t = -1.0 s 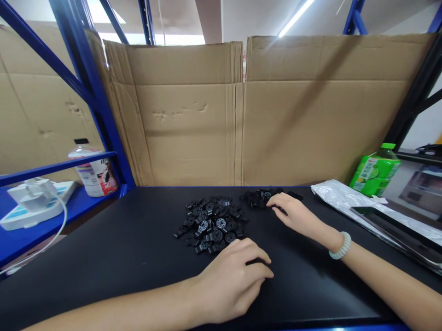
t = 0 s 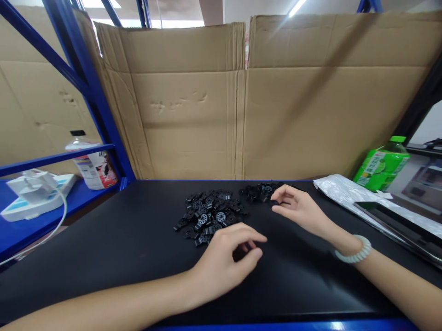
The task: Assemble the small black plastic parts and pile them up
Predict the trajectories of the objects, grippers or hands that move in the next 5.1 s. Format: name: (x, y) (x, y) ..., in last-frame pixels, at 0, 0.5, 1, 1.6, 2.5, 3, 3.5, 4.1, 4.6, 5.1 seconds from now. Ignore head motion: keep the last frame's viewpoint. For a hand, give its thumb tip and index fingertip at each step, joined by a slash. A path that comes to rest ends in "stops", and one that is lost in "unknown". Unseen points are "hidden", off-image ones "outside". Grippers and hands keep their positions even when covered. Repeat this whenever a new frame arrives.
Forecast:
small black plastic part: (274, 203) (258, 226) (255, 232) (256, 233) (207, 194) hidden hidden hidden hidden hidden
small black plastic part: hidden hidden hidden hidden hidden hidden hidden (263, 211) (276, 249) (256, 236)
left hand: (259, 250)/(269, 245) (254, 225)/(255, 224) (258, 237)/(256, 225) (254, 230)/(254, 228) (216, 193)/(219, 195) (251, 252)/(266, 254) (258, 266)/(271, 266) (253, 229)/(253, 214) (271, 250)/(277, 239) (256, 232)/(254, 229)
right hand: (272, 206)/(273, 202) (267, 226)/(268, 234) (261, 235)/(255, 216) (260, 233)/(255, 225) (267, 211)/(261, 206) (276, 200)/(265, 193) (278, 201)/(260, 194) (267, 219)/(265, 212) (281, 267)/(258, 245) (258, 231)/(256, 237)

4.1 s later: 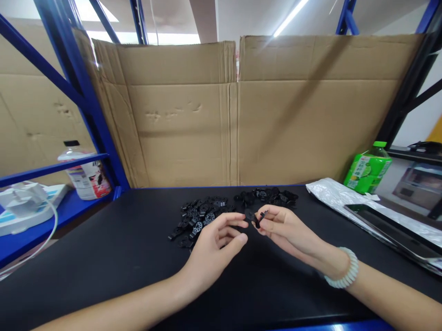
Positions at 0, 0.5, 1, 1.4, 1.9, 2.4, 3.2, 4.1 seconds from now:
small black plastic part: (256, 219) (267, 256) (249, 244) (252, 245) (202, 207) hidden hidden hidden
left hand: (246, 237)/(246, 222) (263, 257)/(269, 246) (249, 240)/(248, 237) (251, 240)/(250, 243) (209, 204)/(209, 207) (243, 254)/(251, 250) (251, 242)/(247, 247) (252, 245)/(249, 235)
right hand: (259, 227)/(258, 219) (271, 274)/(251, 252) (251, 239)/(250, 245) (252, 238)/(260, 251) (273, 205)/(266, 213) (255, 219)/(244, 209) (256, 240)/(262, 238) (251, 240)/(255, 248)

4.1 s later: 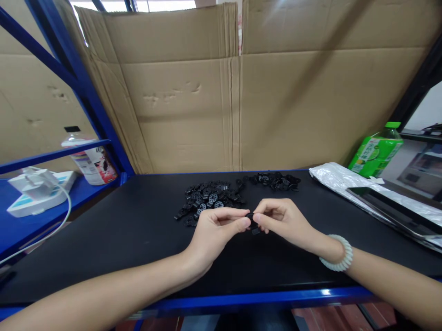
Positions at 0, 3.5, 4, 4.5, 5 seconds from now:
right hand: (252, 218)/(256, 225) (280, 176)/(276, 182) (300, 162)/(295, 168) (291, 186)/(290, 187) (288, 173)/(289, 175)

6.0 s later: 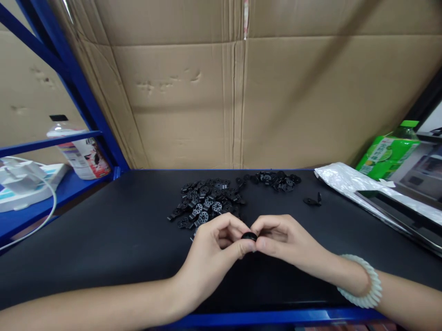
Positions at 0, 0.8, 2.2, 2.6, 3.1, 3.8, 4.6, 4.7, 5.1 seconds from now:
small black plastic part: (312, 200) (312, 200) (310, 198) (251, 224) (255, 227) (251, 233) hidden hidden hidden
left hand: (258, 242)/(249, 239) (252, 238)/(255, 229) (257, 252)/(272, 260) (253, 231)/(247, 221) (255, 233)/(249, 220) (251, 229)/(250, 232) (248, 237)/(257, 228) (255, 254)/(266, 241) (255, 256)/(269, 250)
right hand: (253, 239)/(253, 244) (252, 232)/(253, 240) (314, 198)/(308, 196) (259, 219)/(254, 221) (256, 235)/(253, 217) (252, 230)/(251, 235) (251, 206)/(248, 200) (252, 205)/(247, 199) (302, 174)/(296, 171)

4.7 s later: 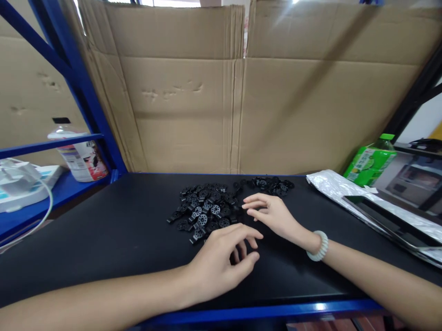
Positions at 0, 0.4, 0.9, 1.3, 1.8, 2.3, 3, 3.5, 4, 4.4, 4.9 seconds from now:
small black plastic part: hidden (298, 179) (294, 178) (279, 187) (246, 225) (250, 230) (243, 221) hidden hidden hidden hidden
small black plastic part: hidden hidden hidden hidden hidden hidden hidden hidden (299, 181) (288, 186) (245, 221)
left hand: (253, 252)/(263, 240) (252, 255)/(265, 249) (252, 256)/(266, 252) (251, 240)/(256, 231) (237, 216)/(236, 218) (249, 231)/(248, 221) (240, 215)/(241, 207) (228, 205)/(235, 199) (252, 256)/(267, 249) (251, 246)/(261, 224) (247, 236)/(246, 208)
right hand: (250, 208)/(244, 202) (295, 180)/(290, 177) (294, 175)/(291, 177) (280, 178)/(281, 182) (246, 240)/(248, 217) (247, 229)/(259, 234) (251, 217)/(246, 223) (290, 171)/(285, 172) (292, 180)/(291, 178) (282, 180)/(284, 184) (250, 228)/(245, 208)

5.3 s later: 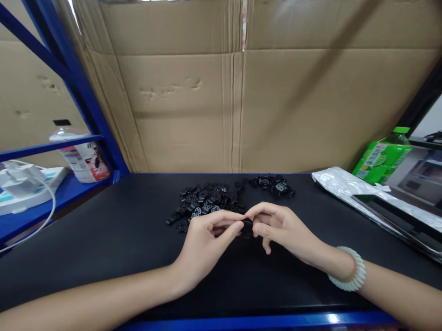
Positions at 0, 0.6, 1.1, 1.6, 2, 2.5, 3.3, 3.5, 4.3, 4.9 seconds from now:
small black plastic part: hidden hidden hidden (294, 192) (263, 218) (262, 243) (254, 243) (253, 242) (223, 209) hidden
left hand: (244, 225)/(248, 221) (246, 228)/(251, 228) (230, 207)/(236, 205) (251, 256)/(265, 249) (246, 230)/(249, 216) (256, 241)/(262, 237) (250, 235)/(256, 237) (249, 233)/(254, 237) (230, 205)/(236, 207) (256, 269)/(262, 246)
right hand: (251, 228)/(248, 221) (250, 230)/(253, 230) (276, 191)/(272, 187) (293, 189)/(291, 191) (268, 209)/(266, 209) (257, 238)/(262, 226) (252, 235)/(264, 247) (252, 235)/(262, 247) (253, 203)/(252, 210) (251, 190)/(249, 192)

